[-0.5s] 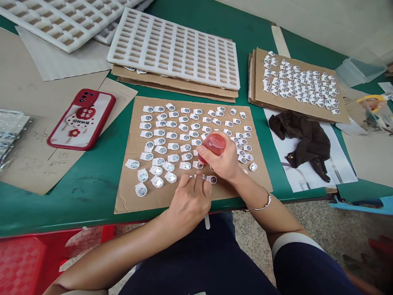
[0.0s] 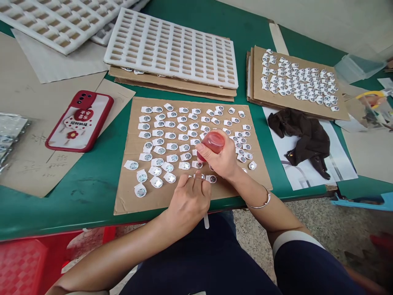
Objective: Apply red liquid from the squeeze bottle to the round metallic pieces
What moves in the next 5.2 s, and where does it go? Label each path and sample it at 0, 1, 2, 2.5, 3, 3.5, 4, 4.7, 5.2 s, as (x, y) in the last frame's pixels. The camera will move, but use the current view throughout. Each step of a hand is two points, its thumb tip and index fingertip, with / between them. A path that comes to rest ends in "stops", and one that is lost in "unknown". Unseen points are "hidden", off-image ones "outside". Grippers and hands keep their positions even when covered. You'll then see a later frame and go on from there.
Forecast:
red squeeze bottle: (211, 146) (214, 143) (214, 143) (244, 169) (232, 172) (229, 171) stops
metal tweezers: (204, 206) (202, 204) (184, 169) (180, 158) stops
left hand: (200, 182)/(202, 191) (198, 184)/(200, 191) (196, 167)/(194, 172) (193, 163)/(191, 167) stops
right hand: (196, 146)/(205, 141) (198, 145)/(208, 139) (197, 149)/(209, 140) (235, 167)/(243, 153) (220, 170)/(227, 162) (218, 169)/(225, 162) stops

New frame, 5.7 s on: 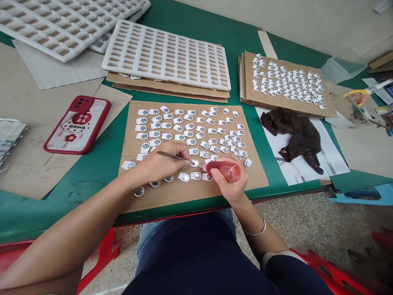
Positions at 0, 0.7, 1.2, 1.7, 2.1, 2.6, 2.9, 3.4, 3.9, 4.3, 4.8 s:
red squeeze bottle: (223, 170) (220, 170) (249, 145) (232, 106) (233, 107) (218, 116) (205, 127) (200, 129) (201, 129) (201, 128) (203, 126)
metal tweezers: (174, 157) (176, 157) (171, 152) (174, 156) (175, 157) (184, 173) (192, 182) stops
left hand: (191, 163)/(188, 165) (189, 162)/(188, 165) (189, 158)/(187, 159) (189, 153)/(189, 154) (189, 154)/(189, 155) (188, 161)/(191, 166) (191, 166)/(194, 170) stops
right hand: (212, 170)/(217, 162) (209, 171)/(214, 162) (245, 140)/(244, 134) (222, 99)/(219, 106) (225, 98)/(223, 99) (206, 113)/(208, 116) (189, 131)/(196, 130) (186, 134)/(194, 134) (186, 134)/(193, 133) (186, 133)/(193, 132) (188, 129)/(196, 129)

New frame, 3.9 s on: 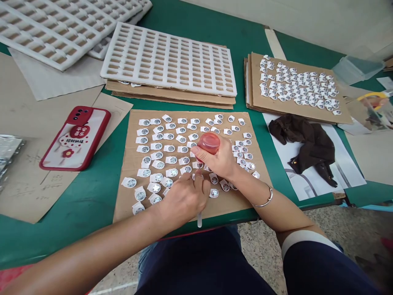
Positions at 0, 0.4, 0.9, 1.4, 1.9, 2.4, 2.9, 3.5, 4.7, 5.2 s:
red squeeze bottle: (207, 146) (208, 145) (209, 143) (211, 141) (211, 141) (226, 131) (242, 163) (231, 167) (230, 169) (230, 170)
metal tweezers: (200, 204) (200, 203) (200, 203) (199, 202) (198, 202) (188, 180) (182, 164) stops
left hand: (200, 185)/(201, 188) (199, 185)/(200, 188) (198, 184)/(200, 186) (197, 183)/(199, 187) (198, 183)/(199, 188) (197, 174)/(198, 176) (194, 167)/(193, 169) stops
right hand: (191, 152)/(198, 150) (191, 150)/(199, 148) (194, 146)/(202, 145) (196, 145)/(203, 143) (195, 147)/(202, 143) (209, 137)/(213, 133) (228, 164)/(234, 156) (218, 167)/(226, 159) (218, 168)/(225, 160) (217, 169)/(224, 162)

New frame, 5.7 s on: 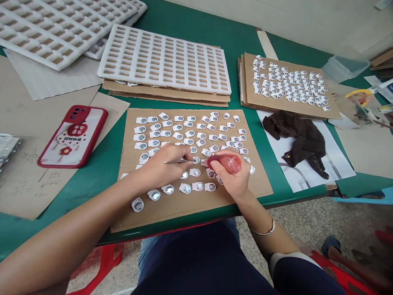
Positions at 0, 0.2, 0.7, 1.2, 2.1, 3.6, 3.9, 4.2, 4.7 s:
red squeeze bottle: (224, 163) (224, 163) (223, 164) (221, 164) (220, 165) (242, 84) (237, 86) (232, 91) (208, 119)
metal tweezers: (180, 161) (180, 161) (180, 161) (180, 159) (179, 158) (176, 156) (176, 156) (177, 156) (190, 172)
left hand: (192, 162)/(190, 165) (192, 162)/(190, 165) (191, 162)/(191, 166) (190, 161)/(191, 164) (190, 160)/(190, 165) (189, 154)/(188, 155) (189, 153)/(188, 154) (188, 153)/(188, 155) (185, 166)/(191, 169)
right hand: (212, 163)/(218, 156) (212, 163)/(218, 156) (211, 164)/(217, 156) (209, 164)/(215, 157) (209, 166)/(215, 157) (247, 62)/(243, 84) (240, 64)/(235, 88) (229, 74)/(229, 90) (194, 119)/(200, 121)

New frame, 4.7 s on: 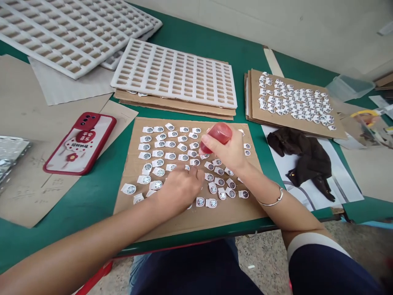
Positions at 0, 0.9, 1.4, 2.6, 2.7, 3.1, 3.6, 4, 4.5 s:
red squeeze bottle: (216, 138) (209, 149) (209, 149) (210, 146) (211, 145) (212, 145) (213, 146) (210, 145) (220, 154)
metal tweezers: (193, 188) (199, 198) (199, 198) (199, 197) (199, 197) (199, 197) (199, 197) (190, 183) (181, 170)
left hand: (188, 181)/(194, 184) (197, 182)/(200, 185) (195, 182)/(199, 184) (195, 181)/(198, 184) (195, 180)/(198, 184) (195, 180)/(198, 184) (196, 179)/(198, 184) (189, 174)/(193, 174) (193, 167)/(194, 170)
right hand: (202, 137)/(207, 138) (196, 149)/(203, 149) (196, 148)/(203, 147) (198, 146)/(204, 144) (199, 145)/(205, 144) (199, 145)/(206, 145) (199, 147)/(207, 145) (197, 151)/(205, 147) (206, 158)/(213, 149)

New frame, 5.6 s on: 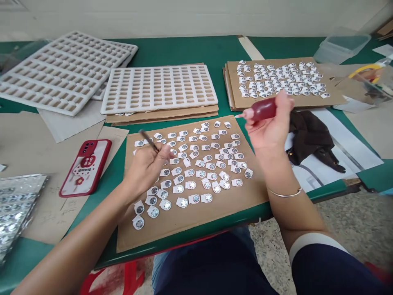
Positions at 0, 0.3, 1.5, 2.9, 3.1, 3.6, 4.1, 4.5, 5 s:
red squeeze bottle: (266, 109) (318, 97) (322, 97) (224, 117) (213, 132) (204, 142) (200, 146) (198, 146) (197, 148)
metal tweezers: (154, 146) (180, 157) (182, 159) (168, 152) (166, 157) (170, 158) (170, 160) stops
left hand: (170, 147)/(171, 157) (187, 157)/(180, 166) (188, 163)/(184, 164) (180, 155)/(181, 158) (178, 160)/(181, 163) (178, 160)/(181, 163) (178, 161)/(181, 162) stops
right hand: (284, 93)/(257, 99) (351, 85)/(310, 101) (349, 86)/(317, 88) (222, 104)/(218, 116) (206, 123)/(209, 129) (192, 141)/(198, 140) (189, 145)/(196, 143) (188, 146)/(194, 144) (186, 150)/(193, 145)

